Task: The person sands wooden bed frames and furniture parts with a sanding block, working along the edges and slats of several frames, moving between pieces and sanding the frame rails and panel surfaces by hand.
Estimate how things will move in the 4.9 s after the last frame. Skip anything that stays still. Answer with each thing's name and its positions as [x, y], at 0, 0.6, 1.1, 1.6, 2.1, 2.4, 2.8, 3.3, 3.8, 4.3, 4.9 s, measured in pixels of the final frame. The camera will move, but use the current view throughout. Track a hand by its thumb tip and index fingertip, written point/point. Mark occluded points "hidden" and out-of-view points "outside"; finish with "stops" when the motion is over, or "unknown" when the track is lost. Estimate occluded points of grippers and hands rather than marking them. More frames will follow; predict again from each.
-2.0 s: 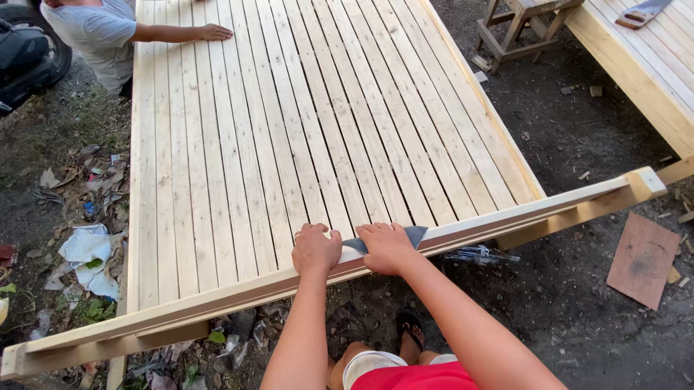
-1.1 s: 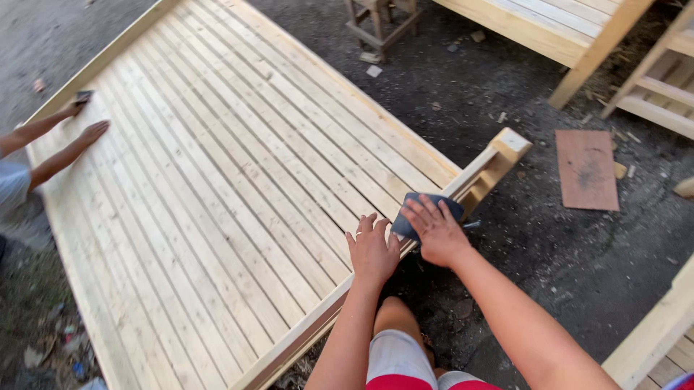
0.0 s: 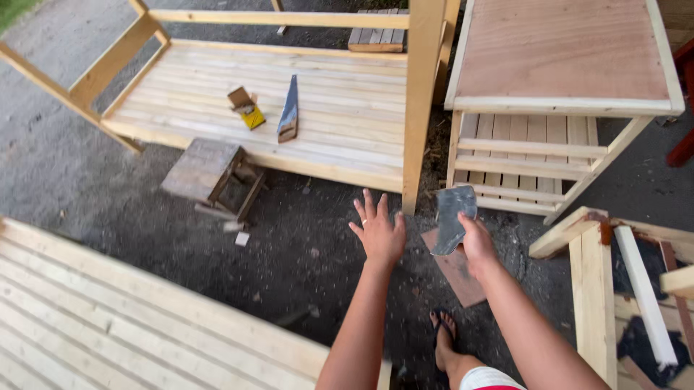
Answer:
dark gray sandpaper sheet with tan backing: [453, 218] [477, 143] [506, 48] [456, 73] [434, 73] [431, 72] [434, 72] [432, 74] [435, 75] [431, 114] [307, 107]
left hand: [403, 216]/[384, 196] [473, 125]/[460, 108] [459, 92]/[445, 79] [421, 88]/[401, 88] [414, 93]/[395, 94] [411, 95]/[389, 91] [409, 99]/[386, 92] [411, 101]/[390, 96] [419, 102]/[402, 93] [412, 130]/[411, 125] [241, 142]/[241, 133]
right hand: [462, 220]/[454, 219] [486, 133]/[472, 136] [511, 47]/[512, 40] [453, 90]/[442, 73] [436, 88]/[419, 77] [434, 86]/[417, 75] [437, 85]/[419, 76] [434, 87]/[419, 80] [436, 89]/[423, 83] [422, 109]/[426, 114] [307, 101]/[308, 110]

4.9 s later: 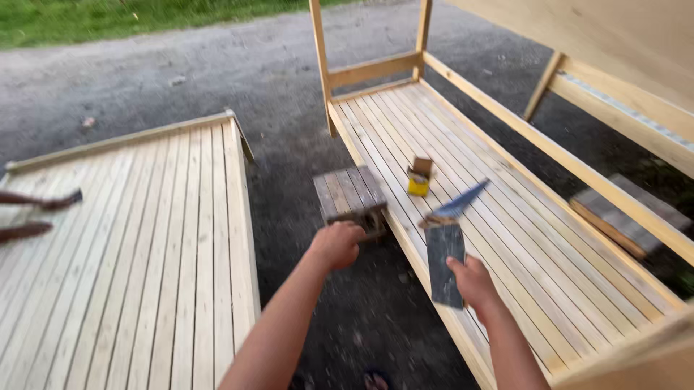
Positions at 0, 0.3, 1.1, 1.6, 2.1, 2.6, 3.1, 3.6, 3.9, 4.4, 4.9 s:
dark gray sandpaper sheet with tan backing: [446, 264] [373, 199] [317, 74] [303, 43] [317, 28] outside [319, 13] outside [282, 1] outside outside
left hand: [352, 245]/[362, 235] [312, 188]/[318, 176] [304, 68]/[312, 84] [296, 38]/[300, 54] [315, 37]/[318, 43] outside outside/[344, 4] outside outside outside outside
right hand: [450, 261]/[445, 266] [376, 194]/[375, 198] [312, 67]/[312, 66] [298, 28]/[296, 30] [317, 20]/[322, 19] outside [316, 9]/[333, 5] outside outside [290, 0]/[297, 5] outside

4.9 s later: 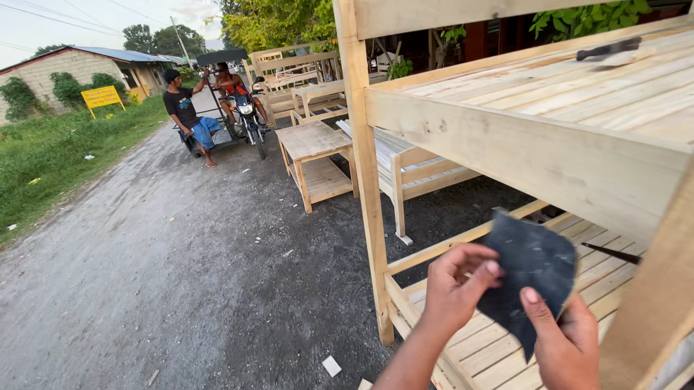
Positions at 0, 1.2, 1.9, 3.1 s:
dark gray sandpaper sheet with tan backing: [526, 277] hidden [661, 310] outside
left hand: [497, 263]/[496, 256] [662, 266]/[686, 263] [577, 261]/[623, 261] outside
right hand: [528, 294]/[527, 274] outside [600, 376]/[679, 326] [690, 253]/outside

